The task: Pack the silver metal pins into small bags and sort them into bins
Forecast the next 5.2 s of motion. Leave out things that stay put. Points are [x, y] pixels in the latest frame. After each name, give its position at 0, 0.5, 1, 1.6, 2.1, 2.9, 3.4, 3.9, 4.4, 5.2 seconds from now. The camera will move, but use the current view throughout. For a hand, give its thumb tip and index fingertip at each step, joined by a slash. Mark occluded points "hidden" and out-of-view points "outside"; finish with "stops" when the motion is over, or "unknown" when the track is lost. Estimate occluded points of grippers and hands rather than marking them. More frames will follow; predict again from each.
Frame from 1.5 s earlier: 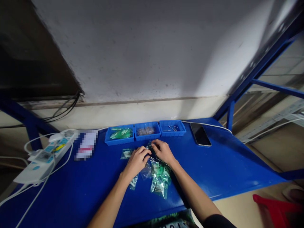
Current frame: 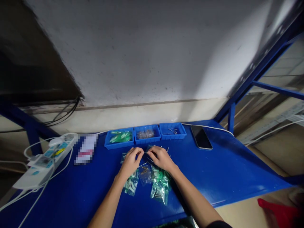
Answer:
silver metal pin: [145, 153] [171, 130] hidden hidden hidden hidden hidden hidden hidden hidden
small green bag of pins: [160, 176] [160, 176] [160, 176] [160, 176] [160, 176] [151, 171] [152, 151] [139, 148] [149, 148] [149, 151]
left hand: [142, 152]/[143, 153] [146, 164]/[146, 164] [137, 150]/[140, 148] [139, 151]/[140, 158] [147, 162]/[149, 164] [145, 160]/[148, 160] [140, 151]/[145, 154] [137, 149]/[137, 145] [142, 154]/[147, 154] [148, 159]/[151, 155]
right hand: [148, 153]/[148, 155] [171, 134]/[174, 130] [144, 156]/[142, 150] [150, 152]/[149, 152] [160, 142]/[159, 139] [159, 182]/[157, 175] [160, 152]/[156, 149] [148, 151]/[144, 148] [152, 151]/[148, 147] [151, 150]/[148, 150]

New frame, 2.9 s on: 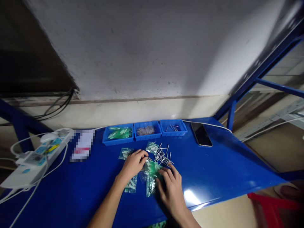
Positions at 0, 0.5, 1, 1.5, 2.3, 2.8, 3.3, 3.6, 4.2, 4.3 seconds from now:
small green bag of pins: [152, 168] [154, 149] [140, 145] [150, 146] [151, 149] [144, 148] [143, 150] [127, 136] [125, 133] [125, 133]
left hand: [146, 157]/[148, 157] [141, 148]/[146, 151] [138, 146]/[138, 142] [143, 151]/[148, 151] [149, 156]/[152, 152] [141, 150]/[143, 146] [141, 151]/[144, 153] [128, 139]/[128, 138] [120, 133]/[118, 132] [120, 136]/[118, 133]
right hand: [160, 179]/[158, 172] [162, 149]/[158, 146] [149, 147]/[144, 145] [154, 148]/[149, 144] [153, 147]/[149, 146] [150, 153]/[147, 151] [153, 154]/[144, 147] [156, 156]/[146, 147] [163, 144]/[155, 141] [165, 142]/[158, 137]

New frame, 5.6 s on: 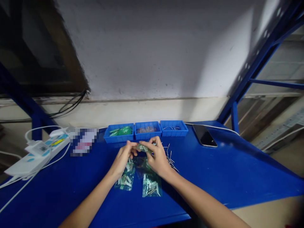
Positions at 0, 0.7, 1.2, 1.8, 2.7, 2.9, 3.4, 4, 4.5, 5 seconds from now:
small green bag of pins: [141, 148] [143, 144] [139, 142] [137, 148] [125, 132] [122, 131] hidden hidden hidden hidden
small clear bag of pins: hidden hidden hidden hidden hidden [141, 161] [139, 155] [142, 143] [140, 144] [160, 127]
left hand: [134, 143]/[140, 146] [143, 152]/[145, 153] [135, 146]/[136, 144] [133, 143]/[135, 145] [125, 133]/[125, 134] [137, 154]/[138, 153] [138, 155]/[138, 151] [135, 147]/[141, 149] [136, 146]/[139, 141] [138, 152]/[143, 153]
right hand: [149, 150]/[140, 143] [147, 142]/[143, 148] [146, 149]/[141, 145] [145, 154]/[134, 147] [145, 148]/[141, 148] [146, 147]/[142, 146] [144, 150]/[141, 149] [145, 145]/[144, 148] [143, 151]/[138, 147] [163, 132]/[161, 127]

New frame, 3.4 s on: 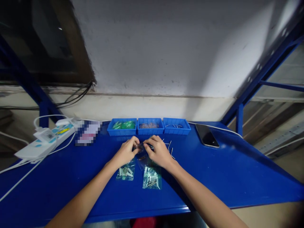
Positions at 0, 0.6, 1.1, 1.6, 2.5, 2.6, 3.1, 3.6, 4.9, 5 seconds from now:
small clear bag of pins: [141, 149] [144, 138] [142, 138] [163, 123] hidden hidden hidden hidden hidden hidden
small clear bag of pins: hidden hidden hidden [142, 158] [140, 146] [140, 144] [144, 140] [141, 135] hidden hidden
left hand: [140, 149]/[140, 145] [137, 141]/[143, 143] [139, 140]/[141, 136] [140, 146]/[145, 147] [136, 148]/[139, 147] [136, 145]/[138, 146] [141, 141]/[143, 144] [137, 141]/[137, 136] [139, 152]/[142, 152] [137, 150]/[138, 151]
right hand: [146, 145]/[143, 144] [148, 140]/[146, 142] [145, 145]/[141, 142] [167, 128]/[164, 123] [143, 141]/[143, 144] [143, 140]/[145, 145] [148, 139]/[146, 139] [147, 141]/[143, 142] [155, 135]/[154, 133] [154, 135]/[153, 134]

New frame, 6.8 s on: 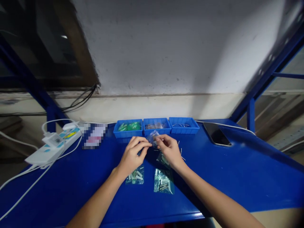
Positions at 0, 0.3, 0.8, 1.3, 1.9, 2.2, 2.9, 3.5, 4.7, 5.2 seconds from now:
small clear bag of pins: [153, 137] [181, 114] hidden hidden hidden hidden hidden hidden hidden hidden
small green bag of pins: hidden [136, 159] [140, 147] [152, 138] [151, 138] [145, 145] [134, 133] [128, 126] hidden hidden
small green bag of pins: [135, 176] [135, 176] [135, 176] [135, 176] [135, 176] [135, 176] [135, 176] [133, 174] [147, 144] [150, 140]
left hand: [145, 145]/[150, 146] [136, 154]/[138, 146] [140, 149]/[141, 148] [147, 144]/[151, 146] [145, 144]/[149, 142] [143, 139]/[149, 142] unknown
right hand: [158, 137]/[157, 140] [181, 125]/[178, 120] [150, 146]/[149, 139] [156, 140]/[156, 135] [151, 142]/[148, 139] [154, 147]/[143, 141] [157, 144]/[153, 143] [134, 186]/[128, 163] [151, 139]/[149, 147] [157, 141]/[149, 140]

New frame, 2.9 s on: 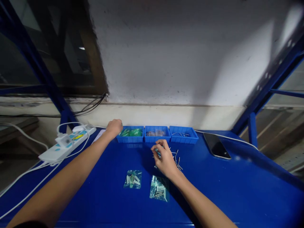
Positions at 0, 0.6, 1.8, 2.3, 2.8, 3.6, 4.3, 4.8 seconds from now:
small green bag of pins: [135, 140] [130, 132] hidden hidden hidden hidden hidden hidden
small green bag of pins: [133, 179] [131, 179] [147, 151] [149, 147] [150, 146] [147, 149] [144, 148] [150, 150]
right hand: [156, 151]/[152, 150] [131, 191]/[128, 168] [150, 147]/[148, 153] [155, 149]/[149, 147] [152, 148]/[149, 150] [156, 152]/[149, 151] [152, 152]/[145, 147] [153, 144]/[152, 156]

